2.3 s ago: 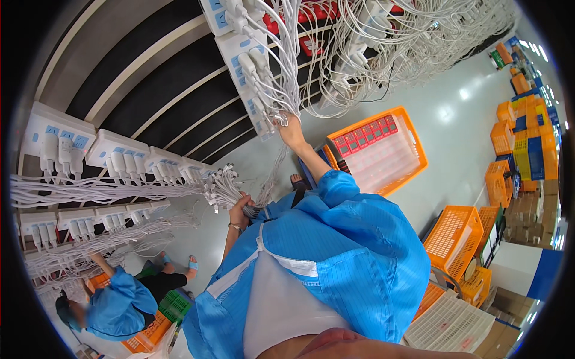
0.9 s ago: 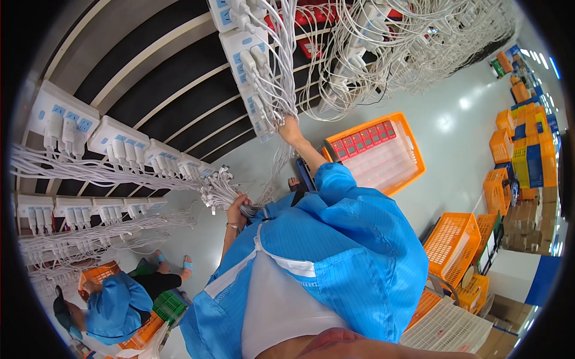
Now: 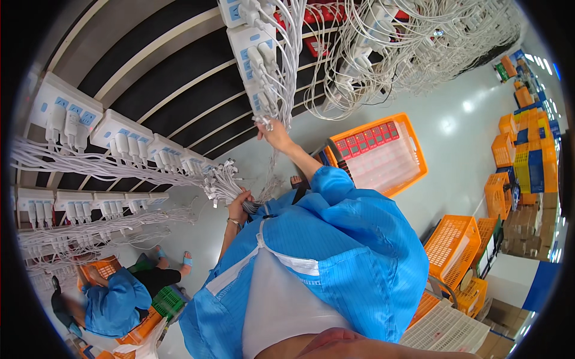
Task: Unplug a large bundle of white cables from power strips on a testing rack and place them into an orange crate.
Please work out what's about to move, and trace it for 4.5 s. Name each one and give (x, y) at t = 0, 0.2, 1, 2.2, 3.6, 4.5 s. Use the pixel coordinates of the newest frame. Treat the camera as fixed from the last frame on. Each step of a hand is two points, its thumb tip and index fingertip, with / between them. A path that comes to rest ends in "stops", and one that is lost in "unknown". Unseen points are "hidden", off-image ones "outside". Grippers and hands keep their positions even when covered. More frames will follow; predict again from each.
large bundle of white USB cables: (226, 186) (224, 187) (224, 188) (224, 189) (213, 193) (224, 186)
small bunch of white USB cables: (266, 124) (273, 126) (286, 108) (285, 122) (279, 123) (285, 108)
left hand: (248, 193)/(246, 191) (246, 192)/(243, 190) (246, 193)/(243, 191) (246, 193)/(242, 191) (234, 196)/(232, 195) (245, 191)/(242, 189)
right hand: (259, 125)/(257, 126) (265, 125)/(261, 129) (282, 105)/(283, 111) (274, 122)/(275, 119) (272, 121)/(279, 122) (279, 111)/(280, 103)

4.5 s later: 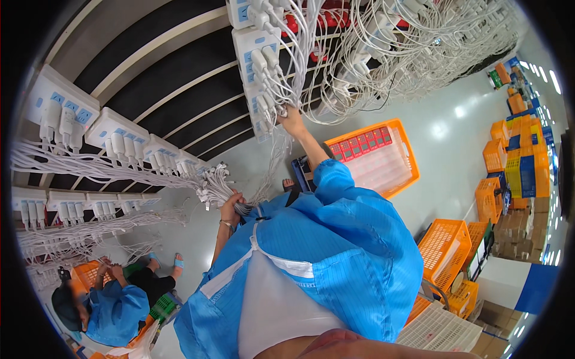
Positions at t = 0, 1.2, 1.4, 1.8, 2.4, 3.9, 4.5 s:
large bundle of white USB cables: (218, 188) (216, 192) (217, 191) (217, 189) (217, 191) (218, 210) (210, 184)
small bunch of white USB cables: (282, 112) (276, 125) (278, 122) (279, 122) (282, 122) (401, 200) (263, 143)
left hand: (240, 195)/(237, 193) (238, 198)/(235, 195) (237, 196)/(235, 193) (238, 194)/(236, 191) (238, 195)/(235, 192) (240, 222)/(239, 220) (233, 198)/(228, 198)
right hand: (275, 115)/(277, 107) (275, 125)/(277, 125) (276, 121)/(278, 119) (274, 118)/(275, 120) (274, 117)/(276, 126) (407, 192)/(403, 189) (253, 139)/(251, 144)

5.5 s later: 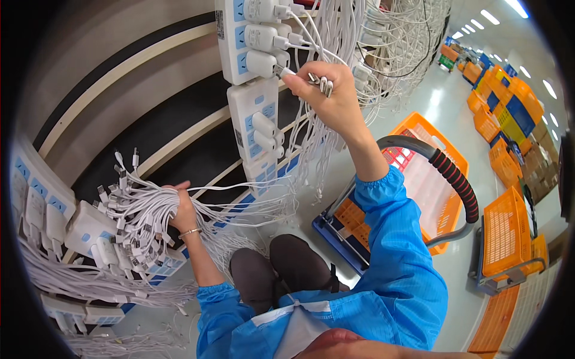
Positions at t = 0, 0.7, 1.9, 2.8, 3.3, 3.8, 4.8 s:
small bunch of white USB cables: (316, 83) (328, 76) (321, 82) (307, 68) (316, 84) (291, 130) (300, 143)
right hand: (287, 80)/(296, 85) (298, 74)/(311, 77) (293, 82)/(281, 67) (295, 65)/(301, 70) (294, 74)/(288, 64) (284, 139)/(279, 140) (293, 150)/(298, 146)

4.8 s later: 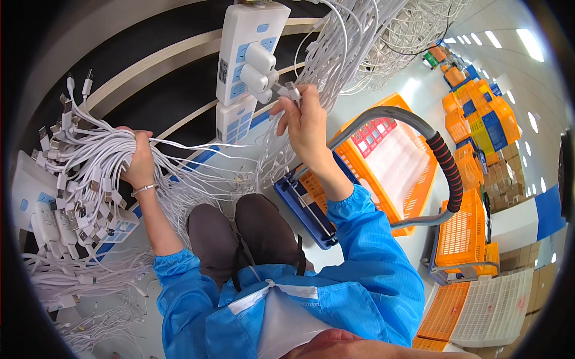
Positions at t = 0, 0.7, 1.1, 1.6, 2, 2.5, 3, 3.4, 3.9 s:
small bunch of white USB cables: (290, 92) (287, 91) (281, 90) (284, 81) (282, 74) (279, 78) (277, 77) (279, 79) (287, 96)
left hand: (141, 132)/(144, 135) (140, 132)/(145, 136) (142, 133)/(145, 137) (143, 130)/(144, 137) (143, 131)/(146, 137) (142, 132)/(146, 136) (143, 133)/(146, 137) (148, 130)/(149, 135) (146, 129)/(137, 122)
right hand: (284, 98)/(291, 95) (274, 95)/(284, 111) (276, 95)/(285, 105) (270, 85)/(280, 101) (276, 80)/(285, 89) (274, 84)/(286, 105) (277, 80)/(291, 101) (274, 74)/(291, 88) (163, 153)/(165, 137)

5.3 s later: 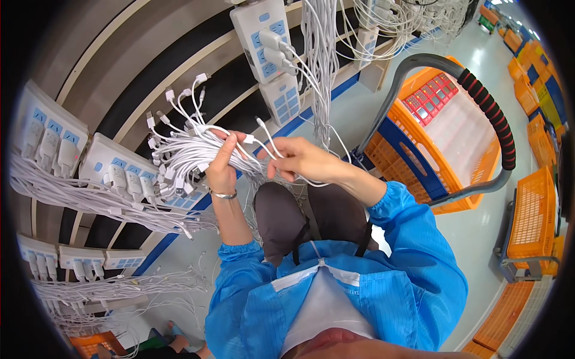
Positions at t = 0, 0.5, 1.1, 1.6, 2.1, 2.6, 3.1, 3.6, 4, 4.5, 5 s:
large bundle of white USB cables: (196, 151) (181, 145) (172, 131) (174, 129) (174, 130) (173, 132) (174, 131) (171, 133) (166, 135) (172, 133) (259, 191)
few white USB cables: (265, 144) (273, 15) (293, 59) (296, 65) (292, 59) (303, 75) (306, 74) (300, 74) (292, 71) (303, 72) (318, 84)
left hand: (230, 138)/(223, 133) (201, 117)/(197, 122) (200, 114)/(195, 115) (201, 113)/(195, 115) (200, 114)/(195, 116) (199, 115)/(195, 117) (202, 114)/(197, 116) (200, 116)/(198, 120) (195, 119)/(193, 122) (202, 121)/(195, 122) (274, 226)/(265, 220)
right hand: (272, 156)/(264, 162) (282, 30)/(287, 30) (300, 63)/(302, 71) (302, 68)/(306, 72) (295, 59)/(305, 68) (305, 80)/(315, 86) (306, 86)/(311, 90) (299, 83)/(312, 87) (305, 84)/(309, 86) (307, 86)/(309, 84) (299, 178)/(290, 172)

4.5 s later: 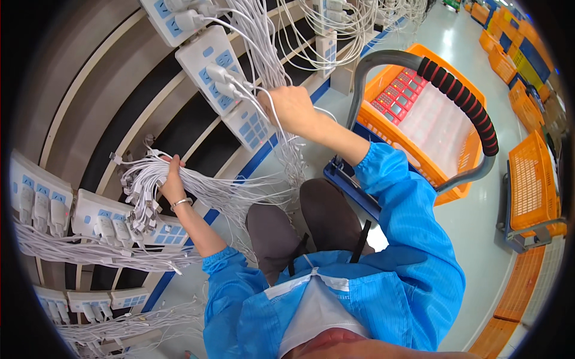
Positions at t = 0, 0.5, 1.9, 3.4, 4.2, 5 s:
large bundle of white USB cables: (150, 175) (240, 219) outside hidden hidden hidden
few white USB cables: (265, 92) (283, 102) hidden hidden hidden hidden
left hand: (175, 159)/(170, 161) (258, 252)/(248, 247) outside unknown
right hand: (268, 109)/(269, 107) (278, 199)/(269, 195) outside unknown

